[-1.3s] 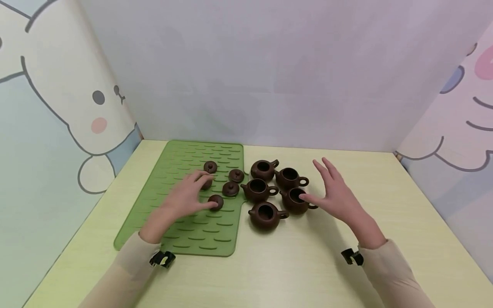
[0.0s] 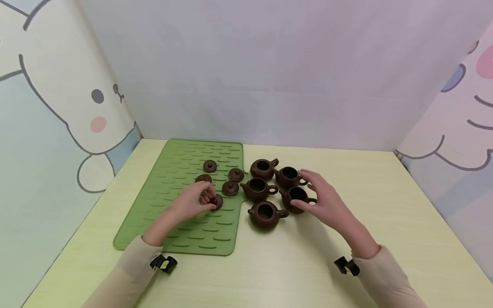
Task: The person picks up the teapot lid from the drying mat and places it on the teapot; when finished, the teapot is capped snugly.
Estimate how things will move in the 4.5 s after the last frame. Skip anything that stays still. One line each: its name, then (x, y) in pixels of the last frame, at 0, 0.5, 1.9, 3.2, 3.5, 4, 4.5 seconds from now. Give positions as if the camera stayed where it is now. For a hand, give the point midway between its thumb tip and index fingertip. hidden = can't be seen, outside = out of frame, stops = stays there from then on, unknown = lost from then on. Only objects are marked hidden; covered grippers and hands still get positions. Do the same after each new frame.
brown clay teapot lid: (216, 202) (216, 202) (219, 201) (250, 204) (257, 207) (264, 211) (265, 212)
left hand: (213, 205) (213, 205) (217, 202) (249, 205) (257, 208) (264, 211) (265, 213)
right hand: (296, 188) (291, 195) (282, 216) stops

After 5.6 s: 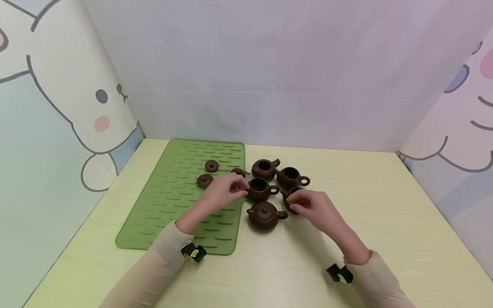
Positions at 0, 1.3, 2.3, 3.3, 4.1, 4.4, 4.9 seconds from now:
brown clay teapot lid: (232, 186) (232, 186) (233, 188) (231, 186) (234, 179) (236, 177) (242, 177)
left hand: (247, 194) (232, 187) (232, 187) (231, 184) (232, 177) (235, 176) (242, 175)
right hand: (290, 207) (309, 198) (313, 199) stops

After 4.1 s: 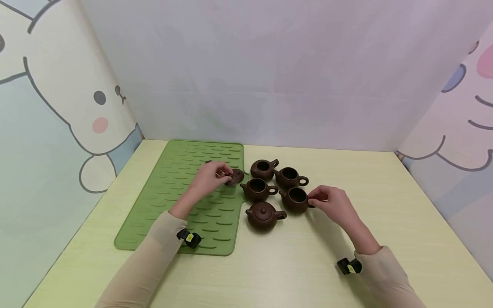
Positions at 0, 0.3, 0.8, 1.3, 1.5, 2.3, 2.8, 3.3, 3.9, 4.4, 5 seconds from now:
brown clay teapot lid: (232, 180) (234, 178) (240, 178) (248, 179) (252, 179) (266, 182) (277, 183) (289, 187) (297, 194) stops
left hand: (231, 177) (233, 176) (240, 176) (248, 177) (251, 177) (267, 179) (279, 182) (290, 185) (299, 190) stops

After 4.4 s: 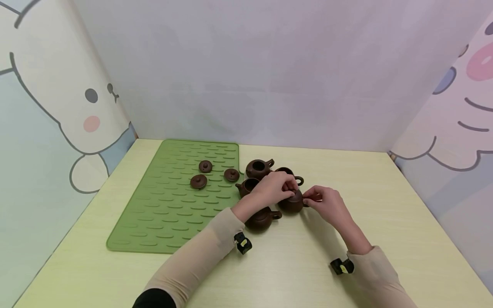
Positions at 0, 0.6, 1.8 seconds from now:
left hand: (296, 193) (295, 192) (258, 173)
right hand: (306, 201) (307, 200) (288, 183)

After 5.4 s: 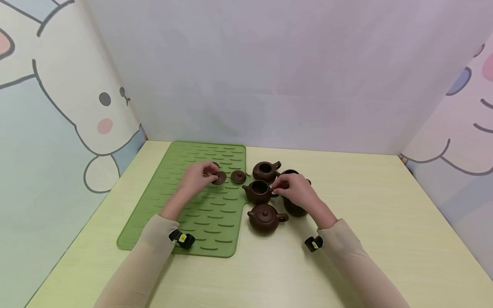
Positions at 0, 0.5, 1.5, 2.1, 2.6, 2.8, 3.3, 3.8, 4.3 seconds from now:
brown clay teapot lid: (219, 178) (230, 176) (256, 182) (262, 185) stops
left hand: (217, 175) (228, 174) (256, 180) (262, 184) (261, 186) (261, 186) (256, 180) (248, 175) (242, 175)

